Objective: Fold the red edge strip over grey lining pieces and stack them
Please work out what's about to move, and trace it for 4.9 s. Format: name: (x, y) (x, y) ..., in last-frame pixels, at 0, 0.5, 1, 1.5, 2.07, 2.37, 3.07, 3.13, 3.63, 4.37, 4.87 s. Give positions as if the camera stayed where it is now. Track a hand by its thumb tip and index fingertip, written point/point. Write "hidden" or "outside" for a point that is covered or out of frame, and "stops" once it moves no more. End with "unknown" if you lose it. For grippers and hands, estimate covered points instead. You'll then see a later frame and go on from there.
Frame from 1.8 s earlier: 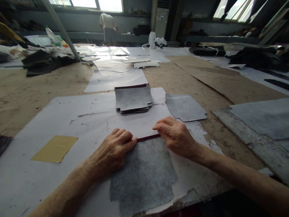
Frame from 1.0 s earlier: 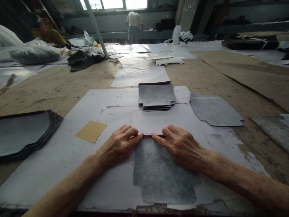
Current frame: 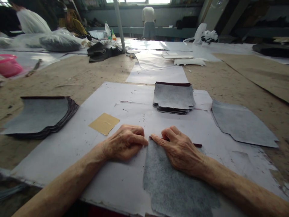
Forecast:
grey lining piece with red edge: (177, 181) (179, 183) (174, 168) (169, 162) (165, 141) (177, 88) (174, 95) stops
grey lining piece with red edge: (242, 124) (242, 124) (242, 124) (242, 124) (242, 124) (242, 124) (242, 124) (242, 124) (242, 124) (242, 119) (232, 112)
left hand: (142, 143)/(148, 148) (140, 144)/(146, 150) (156, 140)/(157, 142) (150, 133)/(150, 138) (140, 117)/(138, 119) (125, 103)/(130, 104) (146, 114)/(143, 117) (146, 116)/(141, 117) (155, 126)/(149, 124) (228, 127)/(232, 124) (221, 119)/(221, 117)
right hand: (165, 144)/(151, 139) (170, 136)/(160, 135) (169, 144)/(164, 142) (194, 138)/(201, 147) (187, 150)/(182, 144) (191, 92)/(186, 93) (181, 96)/(186, 97) (182, 98)/(190, 97) (232, 140)/(229, 128) (249, 130)/(241, 131) (251, 112)/(252, 116)

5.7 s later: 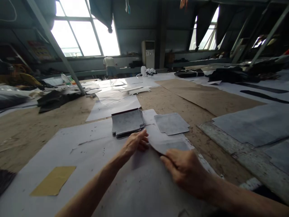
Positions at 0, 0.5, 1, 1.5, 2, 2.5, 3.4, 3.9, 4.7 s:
grey lining piece with red edge: (169, 149) (124, 193) (125, 192) (123, 189) (123, 189) (124, 187) (125, 185) (124, 184) (125, 182)
left hand: (146, 129)/(149, 137) (120, 167)/(123, 159) (124, 164)/(131, 154) (125, 157)/(133, 155) (122, 161)/(133, 158) stops
right hand: (164, 155)/(166, 165) (105, 208)/(115, 200) (144, 159)/(139, 153) (142, 156)/(141, 157) (143, 161)/(139, 159) (145, 154)/(143, 151) (149, 159)/(145, 158) (151, 159)/(149, 160) (157, 155)/(150, 155)

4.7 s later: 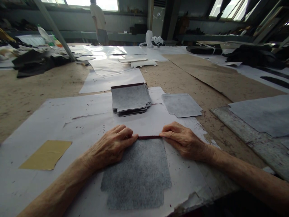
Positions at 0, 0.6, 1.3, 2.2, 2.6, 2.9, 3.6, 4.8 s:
grey lining piece with red edge: (137, 172) (135, 175) (133, 175) (133, 174) (133, 171) (133, 171) (132, 173) (128, 175)
left hand: (128, 140)/(140, 138) (128, 140)/(139, 138) (114, 139)/(127, 139) (112, 141)/(125, 138) (98, 139)/(109, 141) (101, 145)/(109, 149) (100, 147)/(107, 151) (119, 137)/(124, 133)
right hand: (168, 138)/(159, 137) (162, 130)/(153, 131) (147, 142)/(137, 138) (133, 141)/(128, 145) (131, 142)/(120, 137) (132, 141)/(116, 138) (133, 142)/(114, 139) (135, 138)/(132, 142)

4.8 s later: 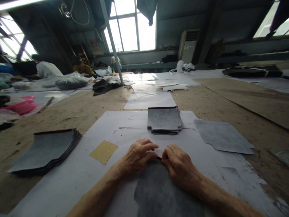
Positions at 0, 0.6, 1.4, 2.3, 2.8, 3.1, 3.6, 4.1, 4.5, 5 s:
grey lining piece with red edge: (165, 193) (154, 176) (160, 167) (162, 130) (163, 118) stops
grey lining piece with red edge: (222, 137) (222, 137) (222, 137) (222, 137) (222, 137) (222, 137) (219, 133) (188, 177) (157, 202) (161, 205)
left hand: (155, 153)/(158, 151) (156, 158)/(156, 158) (145, 141)/(143, 145) (138, 128)/(137, 132) (142, 131)/(139, 138) (143, 133)/(140, 138) (152, 142)/(148, 146) (150, 140)/(149, 138) (152, 163)/(158, 154) (153, 159)/(160, 164)
right hand: (166, 158)/(164, 162) (161, 156)/(165, 165) (177, 144)/(178, 145) unknown

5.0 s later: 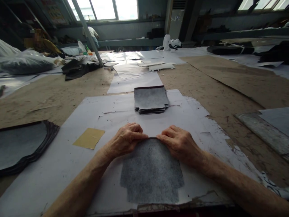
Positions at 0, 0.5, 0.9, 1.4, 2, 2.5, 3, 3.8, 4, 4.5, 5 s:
grey lining piece with red edge: (152, 170) (151, 169) (152, 169) (154, 166) (150, 170) (149, 170) (145, 169) (145, 166) (145, 164) (148, 166) (144, 167)
left hand: (142, 136)/(149, 139) (139, 141)/(148, 143) (139, 139)/(148, 143) (140, 139)/(149, 143) (139, 139)/(148, 142) (133, 136)/(138, 138) (130, 139)/(137, 142) (126, 138)/(132, 140) (122, 139)/(131, 141) (119, 144)/(125, 149) (119, 145)/(125, 150)
right hand: (163, 138)/(157, 139) (162, 143)/(157, 142) (174, 142)/(168, 143) (180, 141)/(171, 140) (156, 139)/(151, 142) (153, 139)/(146, 140) (147, 145)/(144, 147) (144, 143)/(134, 142) (145, 144)/(133, 142) (145, 144)/(130, 143) (146, 134)/(138, 133)

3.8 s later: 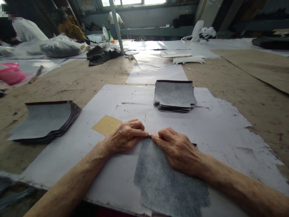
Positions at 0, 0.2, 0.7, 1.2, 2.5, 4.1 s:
grey lining piece with red edge: (170, 176) (170, 173) (172, 175) (171, 176) (167, 146) (172, 95)
left hand: (144, 135)/(150, 138) (140, 135)/(149, 138) (137, 139)/(142, 146) (136, 140)/(141, 147) (149, 123)/(148, 125) (153, 114)/(153, 119)
right hand: (163, 144)/(152, 140) (164, 145)/(150, 140) (163, 145)/(146, 139) (169, 135)/(158, 132) (193, 142)/(186, 137) (186, 93)/(194, 93)

